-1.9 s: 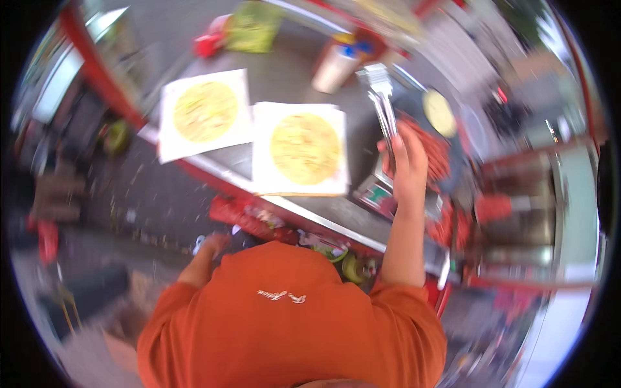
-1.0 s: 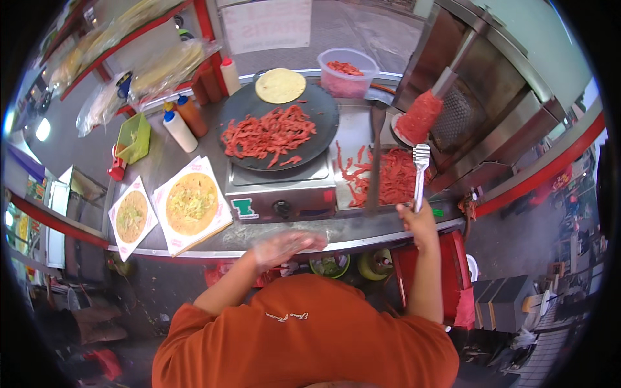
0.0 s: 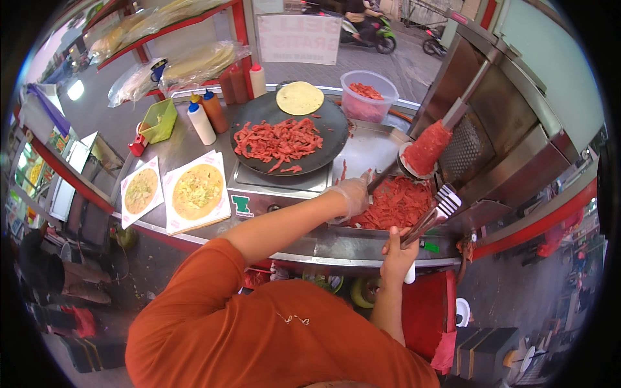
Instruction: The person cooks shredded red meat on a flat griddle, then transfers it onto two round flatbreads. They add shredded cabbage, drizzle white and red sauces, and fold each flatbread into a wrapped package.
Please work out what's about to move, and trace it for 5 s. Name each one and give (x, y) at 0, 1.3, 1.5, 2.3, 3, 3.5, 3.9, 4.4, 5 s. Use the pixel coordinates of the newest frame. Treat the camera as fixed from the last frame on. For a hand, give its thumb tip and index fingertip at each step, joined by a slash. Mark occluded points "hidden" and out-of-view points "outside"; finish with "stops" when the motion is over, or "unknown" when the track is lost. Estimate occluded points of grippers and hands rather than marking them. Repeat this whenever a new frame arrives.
metal tongs: (427, 219) (347, 121) (334, 130) (305, 120) (346, 127) (324, 118) (307, 130) (309, 119) (312, 129)
long wooden spatula: (381, 177) (192, 173) (207, 170) (215, 164) (214, 165) (215, 179) (243, 181) (225, 170) (205, 169)
batch of shredded red meat: (278, 141) (278, 141) (286, 141) (290, 141) (290, 136) (292, 134) (289, 140) (285, 138) (286, 134)
left hand: (360, 197)/(364, 177) (182, 217)/(200, 209) (200, 205)/(218, 199) (203, 195)/(216, 188) (206, 195)/(216, 186) (202, 221)/(212, 215) (225, 222)/(235, 213) (211, 205)/(227, 196) (194, 203)/(208, 198)
right hand: (394, 228)/(401, 233) (364, 141)/(363, 123) (347, 135)/(348, 123) (315, 128)/(326, 127) (357, 129)/(364, 143) (329, 144)/(337, 128) (316, 138)/(326, 139) (316, 128)/(328, 130) (319, 139)/(333, 144)

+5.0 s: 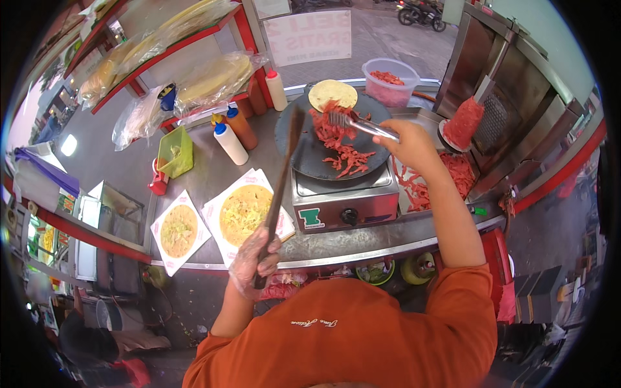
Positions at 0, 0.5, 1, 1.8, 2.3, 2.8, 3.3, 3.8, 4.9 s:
metal tongs: (365, 126) (370, 122) (359, 120) (384, 104) (362, 80) (350, 87) (356, 105) (369, 110) (368, 143)
long wooden spatula: (279, 192) (298, 191) (301, 197) (294, 172) (246, 196) (268, 180) (244, 193) (248, 197) (274, 193)
small round flatbread: (333, 96) (333, 96) (333, 96) (333, 96) (328, 84) (329, 98) (332, 115) (328, 104) (328, 104)
left hand: (265, 232)/(276, 221) (283, 236)/(292, 227) (295, 241)/(295, 227) (278, 205)/(283, 191) (226, 249)/(239, 232) (256, 212)/(263, 198) (228, 243)/(237, 224) (232, 243)/(239, 226) (260, 231)/(267, 214)
right hand: (377, 135)/(386, 137) (381, 132)/(383, 131) (369, 134)/(372, 127) (392, 107)/(397, 115) (369, 95)/(374, 85) (365, 89)/(370, 86) (373, 108)/(376, 103) (379, 111)/(390, 119) (376, 149)/(385, 142)

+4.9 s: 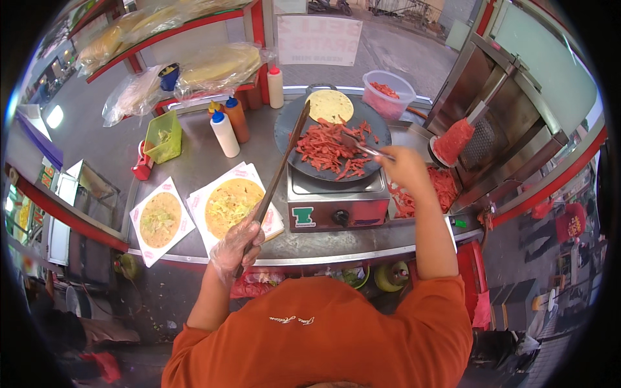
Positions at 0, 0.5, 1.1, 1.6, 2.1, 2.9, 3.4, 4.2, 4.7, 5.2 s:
metal tongs: (367, 149) (381, 135) (386, 130) (387, 137) (351, 121) (371, 115) (361, 95) (411, 159) (378, 124) (384, 116)
long wooden spatula: (273, 186) (280, 191) (281, 187) (314, 183) (292, 182) (241, 189) (226, 201) (258, 195) (306, 180) (260, 195)
left hand: (256, 223)/(262, 208) (259, 217)/(270, 204) (267, 217)/(272, 202) (299, 222)/(300, 204) (273, 230)/(276, 211) (221, 231)/(230, 216) (212, 247)/(220, 228) (236, 243)/(244, 228) (288, 217)/(290, 202) (245, 243)/(248, 226)
right hand: (374, 156)/(382, 150) (388, 144)/(397, 142) (395, 145)/(401, 136) (393, 151)/(398, 145) (362, 129)/(366, 124) (375, 115)/(378, 126) (366, 103)/(375, 106) (423, 155)/(425, 169) (388, 137)/(394, 128) (391, 126)/(396, 123)

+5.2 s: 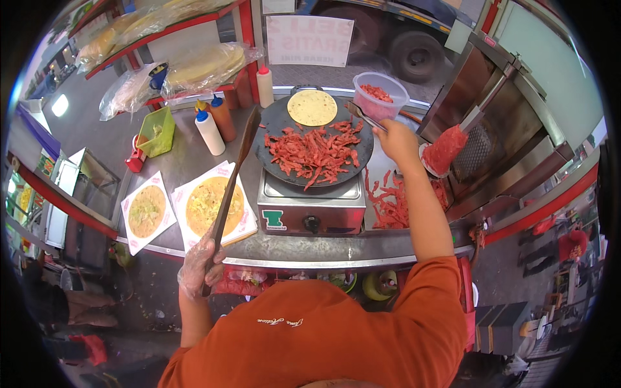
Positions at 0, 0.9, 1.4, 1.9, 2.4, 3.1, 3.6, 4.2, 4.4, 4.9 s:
metal tongs: (369, 118) (392, 122) (385, 136) (344, 217) (350, 220) (345, 223) (345, 228) (353, 226) stops
long wooden spatula: (229, 194) (242, 185) (232, 185) (251, 175) (294, 176) (259, 182) (272, 188) (252, 194) (248, 192) (279, 184)
left hand: (209, 240)/(218, 224) (209, 224)/(225, 214) (219, 218)/(219, 202) (235, 221)/(228, 195) (264, 219)/(264, 194) (229, 228)/(225, 204) (249, 228)/(244, 206) (222, 231)/(221, 210) (213, 235)/(213, 213) (242, 224)/(242, 204)
right hand: (374, 129)/(382, 126) (391, 134)/(401, 133) (389, 146)/(395, 144) (353, 240)/(354, 229) (353, 241)/(357, 229) (348, 242)/(354, 229) (346, 245)/(352, 231) (352, 244)/(360, 231) stops

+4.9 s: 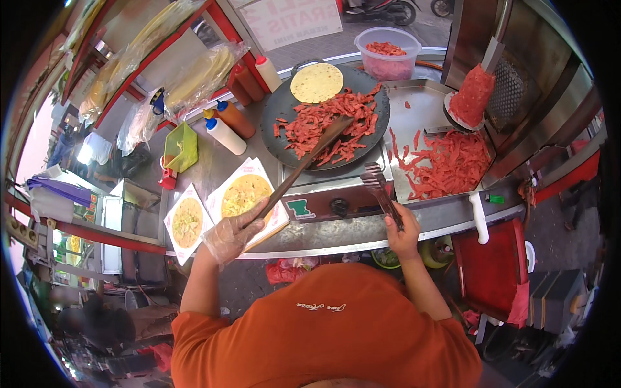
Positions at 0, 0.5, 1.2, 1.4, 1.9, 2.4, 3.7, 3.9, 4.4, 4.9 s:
metal tongs: (384, 197) (374, 202) (359, 106) (335, 123) (332, 123) (375, 107) (371, 138) (362, 120) (367, 142) (378, 67)
long wooden spatula: (295, 175) (273, 184) (265, 188) (257, 188) (255, 195) (270, 199) (273, 199) (268, 197) (244, 189) (236, 197)
left hand: (263, 224)/(262, 202) (249, 237)/(245, 215) (243, 219)/(251, 205) (238, 220)/(250, 204) (235, 228)/(248, 214) (245, 237)/(261, 220) (247, 232)/(265, 216) (245, 227)/(261, 212) (226, 227)/(239, 210) (221, 241)/(233, 223)
right hand: (386, 217)/(394, 202) (379, 223)/(386, 205) (368, 122)/(379, 113) (350, 136)/(359, 124) (344, 135)/(354, 123) (387, 118)/(398, 118) (382, 135)/(400, 152) (379, 124)/(390, 144) (384, 143)/(396, 158) (387, 67)/(396, 78)

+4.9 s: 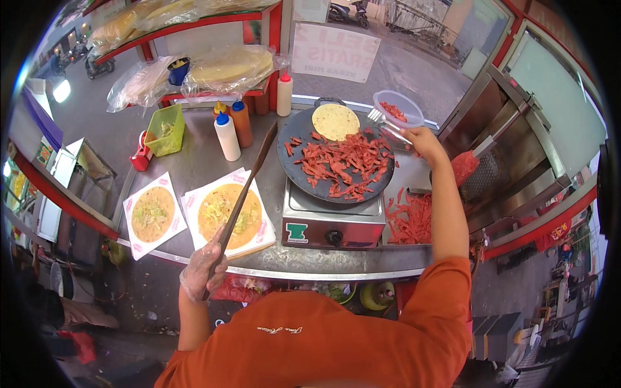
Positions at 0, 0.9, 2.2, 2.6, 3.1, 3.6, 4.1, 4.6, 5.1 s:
metal tongs: (392, 128) (370, 113) (410, 190) (398, 198) (408, 193) (374, 166) (360, 181) (355, 181) (373, 171)
long wooden spatula: (240, 204) (234, 204) (298, 218) (299, 216) (302, 218) (280, 198) (262, 197) (268, 206) (278, 213)
left hand: (216, 246)/(223, 230) (205, 248)/(215, 232) (265, 270)/(263, 243) (267, 269)/(263, 243) (272, 269)/(269, 243) (248, 239)/(247, 217) (229, 227)/(237, 209) (241, 229)/(248, 217) (252, 241)/(257, 225)
right hand: (401, 131)/(402, 141) (378, 114)/(381, 128) (417, 217)/(412, 210) (402, 223)/(400, 213) (409, 214)/(413, 201) (382, 180)/(386, 169) (368, 196)/(375, 181) (362, 198)/(369, 185) (378, 184)/(384, 172)

